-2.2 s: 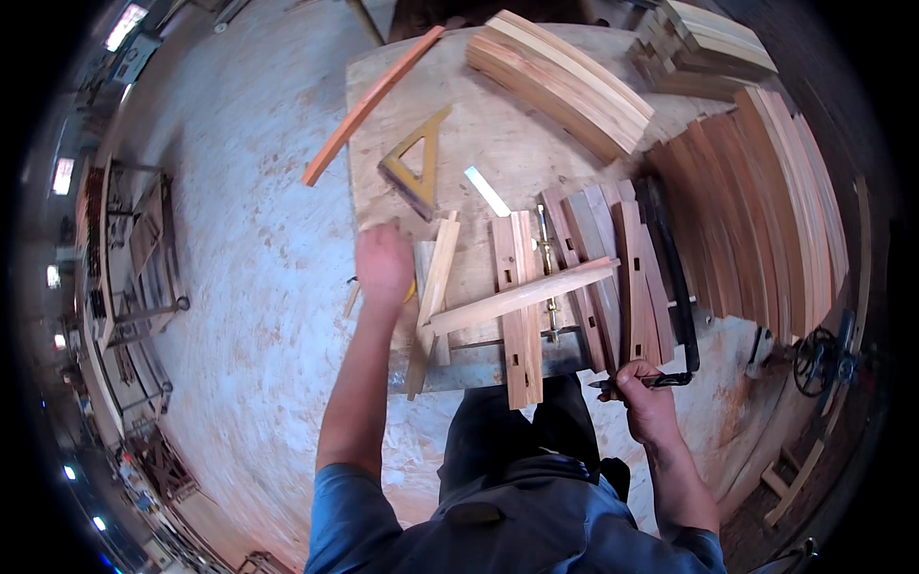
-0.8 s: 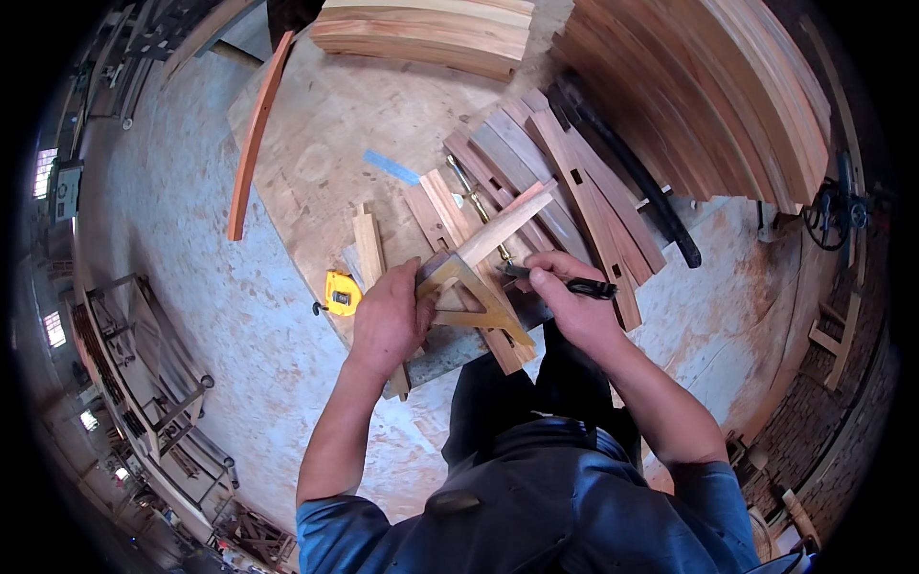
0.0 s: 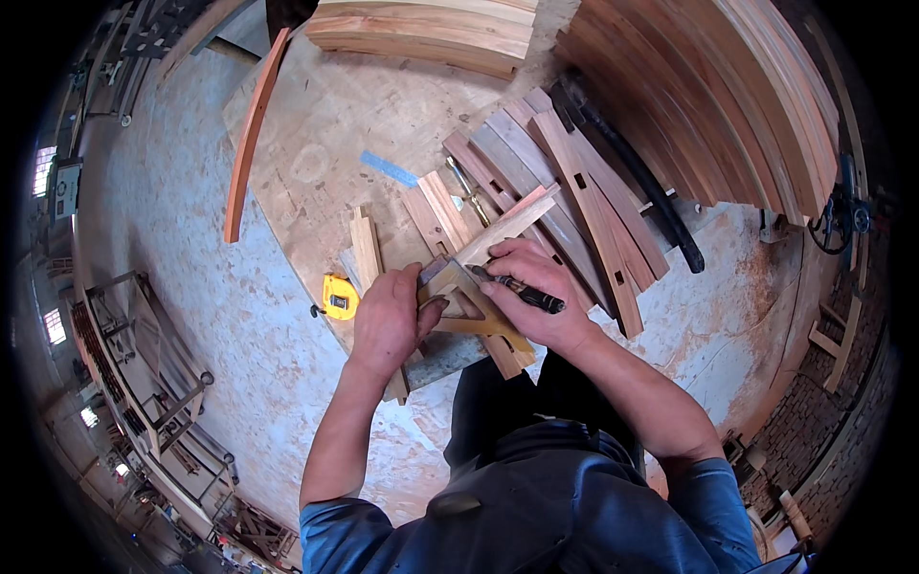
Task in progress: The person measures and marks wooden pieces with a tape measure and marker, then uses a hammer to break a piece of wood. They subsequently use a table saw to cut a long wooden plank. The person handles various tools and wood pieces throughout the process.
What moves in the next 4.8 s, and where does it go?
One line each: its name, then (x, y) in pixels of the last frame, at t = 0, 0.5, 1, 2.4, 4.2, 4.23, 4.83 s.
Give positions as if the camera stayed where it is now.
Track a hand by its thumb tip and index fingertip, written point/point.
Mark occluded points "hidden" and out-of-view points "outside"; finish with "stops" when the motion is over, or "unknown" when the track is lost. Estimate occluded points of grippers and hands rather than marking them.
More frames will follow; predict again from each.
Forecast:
yellow triangle square: (467, 307) (467, 306) (466, 306) (469, 304) (306, 207) stops
black marker pen: (517, 288) (513, 288) (513, 288) (506, 285) (380, 185) stops
long pale wooden rail: (485, 243) (485, 243) (485, 243) (485, 243) (499, 240) (497, 238) (300, 388)
left hand: (439, 305)/(417, 268) (436, 305)/(417, 267) (437, 305)/(419, 268) (439, 304)/(419, 268) (449, 302)/(431, 281) (447, 305)/(429, 285) (317, 454)/(338, 449)
right hand: (489, 290)/(493, 274) (486, 291)/(491, 276) (485, 291)/(490, 276) (478, 287)/(485, 274) (373, 178)/(397, 155) (371, 178)/(394, 160) (554, 388)/(549, 388)

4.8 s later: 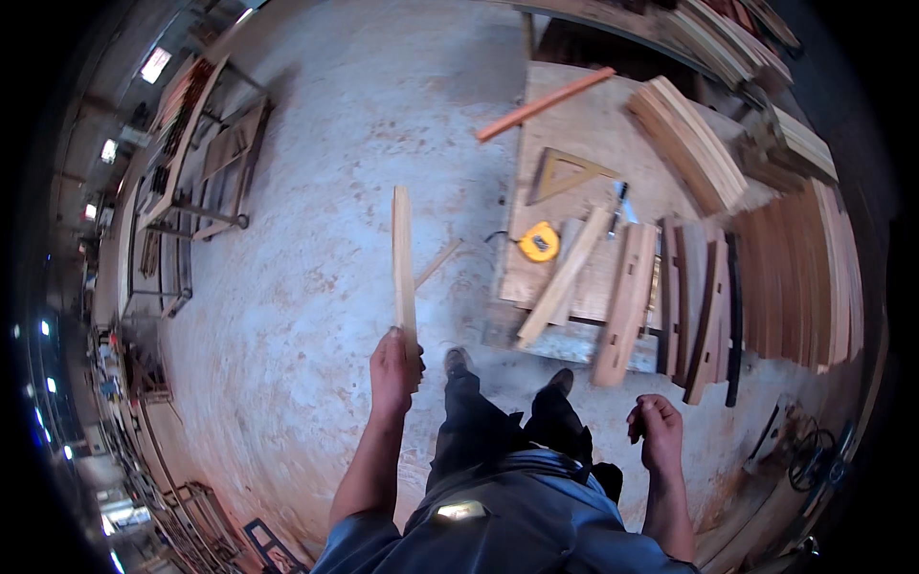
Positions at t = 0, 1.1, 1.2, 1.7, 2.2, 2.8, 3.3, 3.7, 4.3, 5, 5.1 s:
long pale wooden rail: (404, 281) (241, 186) (244, 168) (276, 37) outside (354, 5) (369, 26) (348, 58) (421, 47) (548, 77) (549, 81)
left hand: (398, 334)/(416, 346) (248, 228)/(248, 224) (248, 204)/(250, 204) (270, 64)/(272, 63) outside/(325, 1) (342, 28)/(343, 29) (346, 31)/(342, 31) (361, 41)/(354, 42) (389, 43)/(389, 48) (500, 87)/(506, 94) (505, 95)/(512, 99)
right hand: (645, 397)/(636, 400) (357, 196)/(366, 203) (355, 160)/(364, 167) (407, 64)/(411, 72) (429, 69)/(425, 75) (328, 95)/(323, 103) (308, 147)/(307, 151) (367, 152)/(372, 168) (512, 241)/(520, 262) (612, 220)/(620, 226) (614, 222)/(618, 230)

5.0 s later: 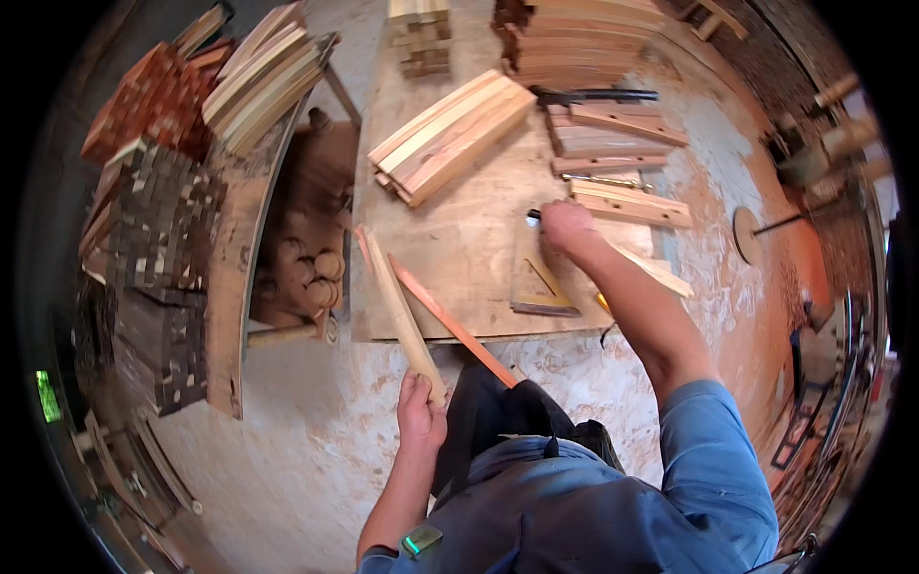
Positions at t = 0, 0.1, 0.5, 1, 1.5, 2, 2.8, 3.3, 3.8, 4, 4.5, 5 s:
black marker pen: (537, 215) (540, 215) (527, 189) (539, 222) (588, 166) (670, 298) (621, 283) (478, 318) (460, 311) (468, 301) (461, 299) (452, 299)
steel ruler: (542, 218) (542, 218) (542, 218) (545, 214) (548, 209) (563, 207) (498, 218) (427, 348) (390, 324) stops
left hand: (421, 375)/(423, 365) (420, 365)/(418, 356) (430, 354)/(427, 350) (421, 368)/(419, 366) (529, 238)/(530, 229) (546, 219)/(543, 221) (527, 244)/(527, 245) (451, 356)/(447, 354) (385, 332)/(391, 331) (387, 328)/(394, 326) stops
right hand: (549, 226)/(549, 217) (549, 224)/(550, 219) (539, 199)/(535, 193) (553, 218)/(543, 215) (570, 178)/(576, 178) (653, 303)/(650, 307) (603, 292)/(600, 290) (469, 328)/(475, 337) (447, 324)/(446, 327) (456, 313)/(453, 321) (475, 271)/(461, 296) (443, 301)/(445, 299)

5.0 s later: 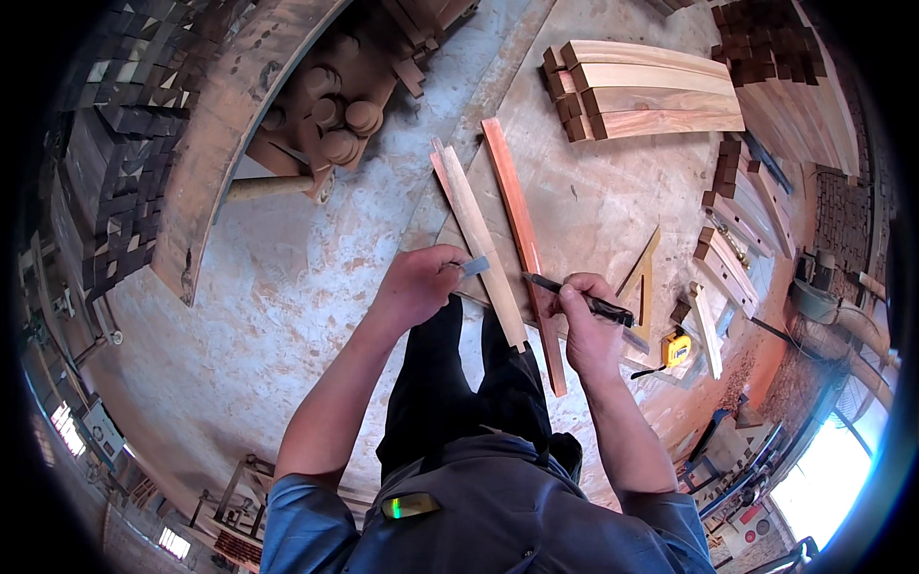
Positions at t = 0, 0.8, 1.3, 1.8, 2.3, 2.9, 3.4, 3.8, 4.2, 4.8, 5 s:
black marker pen: (580, 298) (564, 296) (563, 295) (564, 293) (566, 292) (562, 292) (542, 292) (538, 290) stops
right hand: (563, 289)/(561, 284) (539, 290)/(541, 281) (540, 287)/(542, 277) (541, 285)/(543, 276) (542, 284)/(543, 275) (536, 285)/(538, 276) (514, 288)/(520, 278) (512, 286)/(517, 275) stops

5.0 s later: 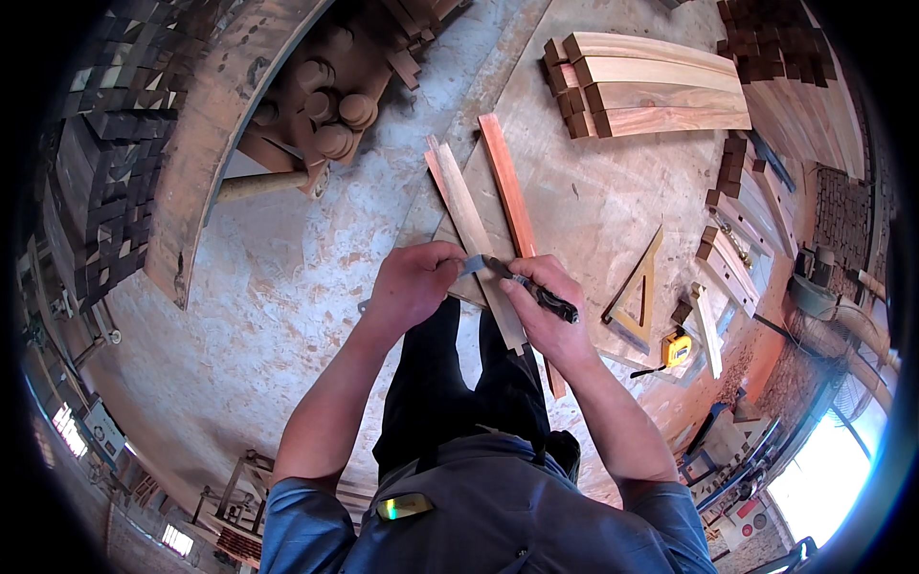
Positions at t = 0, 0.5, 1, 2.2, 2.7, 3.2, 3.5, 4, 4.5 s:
black marker pen: (531, 288) (528, 287) (532, 323) (568, 238) hidden hidden hidden hidden hidden
long pale wooden rail: (475, 244) (475, 244) (475, 244) (452, 298) (270, 444) (256, 450) (231, 453) (201, 456) (175, 464)
short pale wooden rail with tenon: (707, 329) (707, 329) (707, 329) (699, 309) (484, 371) (183, 368) (131, 376) (123, 361) (113, 382)
steel ruler: (470, 264) (468, 261) (509, 299) (585, 221) (585, 221) hidden hidden hidden hidden
left hand: (453, 265)/(458, 260) (450, 262)/(457, 256) (491, 287)/(497, 276) (464, 347)/(466, 331) (315, 444)/(311, 427) (276, 440)/(283, 441) (259, 452)/(266, 454) (215, 449)/(221, 450) (187, 466)/(192, 467)
right hand: (505, 285)/(511, 271) (504, 284)/(510, 271) (510, 333)/(508, 344) (700, 339)/(711, 321) (527, 379)/(530, 352) (211, 363)/(213, 351) (144, 369)/(146, 357) (131, 355)/(133, 349) (120, 377)/(121, 374)

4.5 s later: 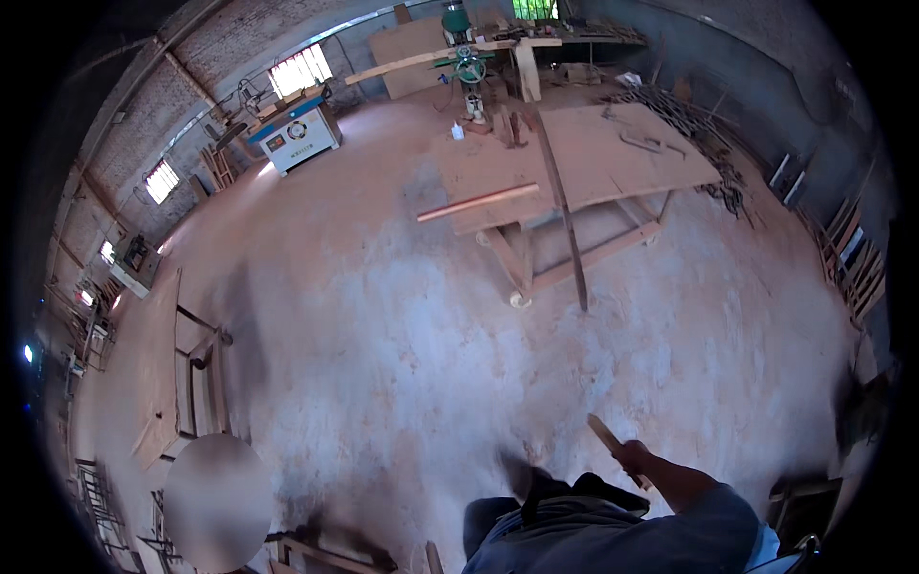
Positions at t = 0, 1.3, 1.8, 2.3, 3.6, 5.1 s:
long pale wooden rail: (434, 558) (313, 237) (351, 120) (386, 81) (434, 54) (436, 55)
short pale wooden rail with tenon: (619, 451) (396, 150) (443, 137) (449, 138) hidden hidden
left hand: (412, 554)/(411, 561) (303, 256)/(303, 262) (336, 139)/(340, 140) (374, 96)/(378, 97) (419, 62)/(423, 63) (418, 61)/(419, 63)
right hand: (611, 454)/(621, 462) (398, 162)/(404, 169) (445, 154)/(449, 157) (446, 160)/(457, 155) (485, 100)/(488, 104) (478, 97)/(479, 101)

